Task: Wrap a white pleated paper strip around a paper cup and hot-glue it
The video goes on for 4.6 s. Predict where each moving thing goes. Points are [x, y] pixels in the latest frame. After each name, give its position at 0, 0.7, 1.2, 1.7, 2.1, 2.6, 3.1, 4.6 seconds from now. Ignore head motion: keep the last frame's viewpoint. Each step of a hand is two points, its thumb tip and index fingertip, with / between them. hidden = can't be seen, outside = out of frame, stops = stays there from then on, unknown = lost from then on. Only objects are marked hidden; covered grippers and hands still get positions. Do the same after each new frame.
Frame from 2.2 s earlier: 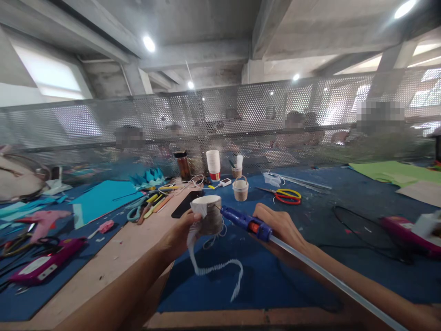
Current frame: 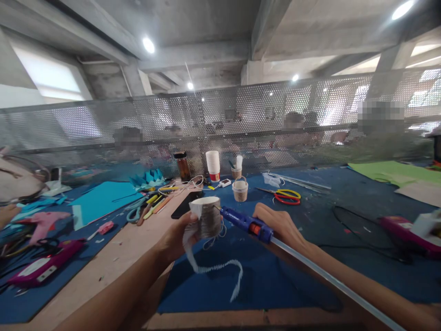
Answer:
white paper cup: [206, 217] [205, 217] [203, 214] [202, 212] [204, 211] [208, 206] [215, 213] [215, 220]
white pleated paper strip: [212, 268] [212, 267] [211, 267] [208, 270] [210, 273] [224, 253] [248, 253] [248, 255]
blue hot glue gun: [249, 224] [248, 221] [256, 196] [254, 212] stops
left hand: [197, 214]/[213, 206] [194, 216]/[211, 209] [195, 213]/[211, 204] [198, 212]/[208, 199] [206, 212]/[208, 200] [214, 208]/[209, 194] [218, 213]/[218, 202] [216, 216]/[224, 210]
right hand: [253, 224]/[256, 226] [253, 225]/[258, 227] [248, 208]/[254, 212] [255, 216]/[266, 222] [236, 217]/[240, 214] [235, 214]/[234, 213] [236, 209]/[238, 213] [237, 212]/[239, 213]

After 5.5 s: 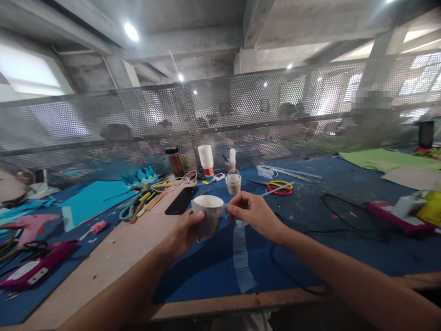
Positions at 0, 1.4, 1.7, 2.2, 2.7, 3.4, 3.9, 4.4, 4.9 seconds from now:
white paper cup: [207, 216] [209, 219] [209, 220] [209, 221] [210, 221] [212, 221] [214, 225] [211, 222] [212, 220]
left hand: [205, 212]/[216, 206] [201, 212]/[217, 209] [200, 211]/[218, 209] [199, 211]/[219, 210] [201, 210]/[219, 209] [203, 212]/[220, 210] [207, 216]/[223, 218] [203, 213]/[219, 211] [204, 212]/[219, 210]
right hand: [226, 207]/[231, 209] [224, 211]/[231, 210] [225, 211]/[231, 210] [224, 210]/[230, 208] [227, 208]/[232, 199] [233, 212]/[227, 212] [236, 217]/[231, 221] [229, 207]/[225, 209] [231, 209]/[223, 209]

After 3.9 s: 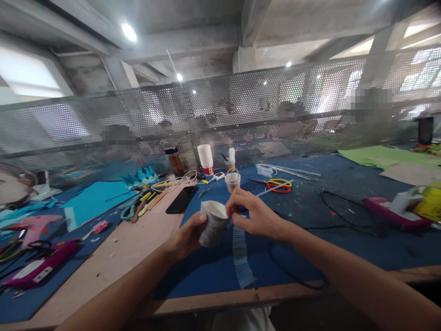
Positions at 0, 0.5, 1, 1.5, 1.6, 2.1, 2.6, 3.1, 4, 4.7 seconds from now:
right hand: [235, 215]/[229, 218] [227, 205]/[224, 207] [230, 207]/[222, 207] [224, 220]/[220, 213] [223, 221]/[220, 215] [224, 217]/[222, 203] [233, 214]/[223, 205] [234, 207]/[222, 206] [233, 208]/[219, 202] [232, 213]/[217, 205]

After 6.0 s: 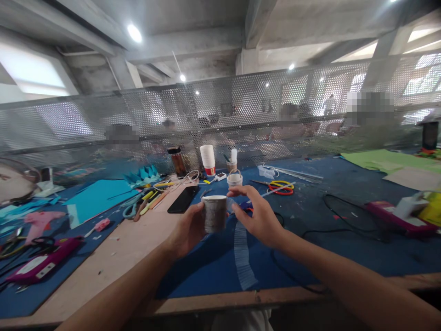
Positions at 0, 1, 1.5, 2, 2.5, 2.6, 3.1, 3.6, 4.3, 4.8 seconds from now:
white paper cup: [215, 213] [214, 214] [211, 209] [213, 211] [216, 215] [216, 214] [216, 215] [212, 212] [204, 208] [198, 208]
left hand: [205, 202]/[219, 201] [212, 213]/[220, 202] [213, 222]/[212, 198] [216, 228]/[214, 200] [217, 231]/[219, 206] [217, 231]/[220, 205] [216, 228]/[221, 204] [212, 220]/[215, 199] [203, 215]/[208, 195] [198, 214]/[202, 196]
right hand: [236, 207]/[230, 192] [233, 210]/[229, 196] [235, 214]/[225, 206] [230, 223]/[221, 220] [230, 220]/[224, 224] [229, 220]/[223, 225] [231, 211]/[221, 223] [256, 172]/[241, 179] [274, 169]/[271, 175] [280, 169]/[274, 178]

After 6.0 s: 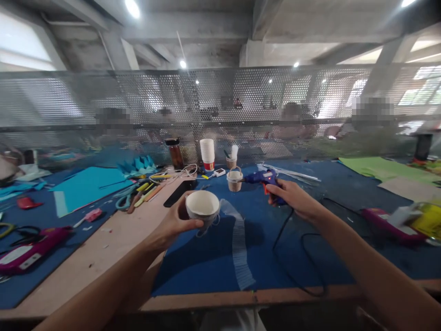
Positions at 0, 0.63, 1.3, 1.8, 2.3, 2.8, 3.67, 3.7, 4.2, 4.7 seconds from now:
white paper cup: [203, 209] [211, 204] [214, 206] stops
blue hot glue gun: [263, 180] [254, 198] [249, 208] stops
left hand: [203, 222]/[201, 195] [215, 220]/[211, 195] [218, 222]/[213, 196] stops
right hand: [266, 184]/[267, 192] [250, 210]/[252, 209] [247, 217]/[245, 216] [247, 219]/[246, 218] [248, 224]/[247, 219] [248, 223]/[249, 222] [249, 223]/[246, 218] [249, 224]/[245, 218] [251, 220]/[249, 215] [251, 223]/[249, 217]

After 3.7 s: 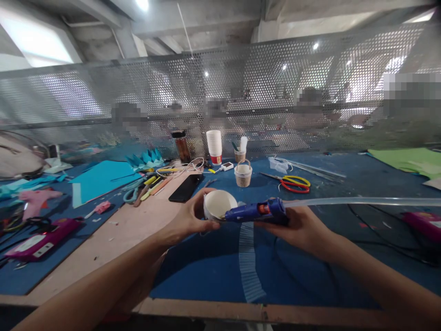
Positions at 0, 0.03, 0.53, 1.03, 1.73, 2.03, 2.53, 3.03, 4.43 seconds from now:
blue hot glue gun: [260, 211] [260, 211] [263, 208] [262, 211] [263, 211] [267, 199] [264, 201] [265, 205] [259, 219]
left hand: [221, 227]/[219, 195] [221, 227]/[219, 196] [220, 225]/[219, 195] [221, 226]/[219, 196] [219, 228]/[221, 197] [215, 218]/[221, 196] [212, 211]/[224, 199] [219, 224]/[221, 196] [220, 230]/[219, 195]
right hand: [259, 227]/[255, 219] [259, 227]/[255, 219] [261, 223]/[259, 217] [262, 227]/[259, 219] [263, 227]/[258, 219] [263, 213]/[259, 209] [260, 215]/[255, 208] [260, 218]/[256, 213] [262, 231]/[264, 229]

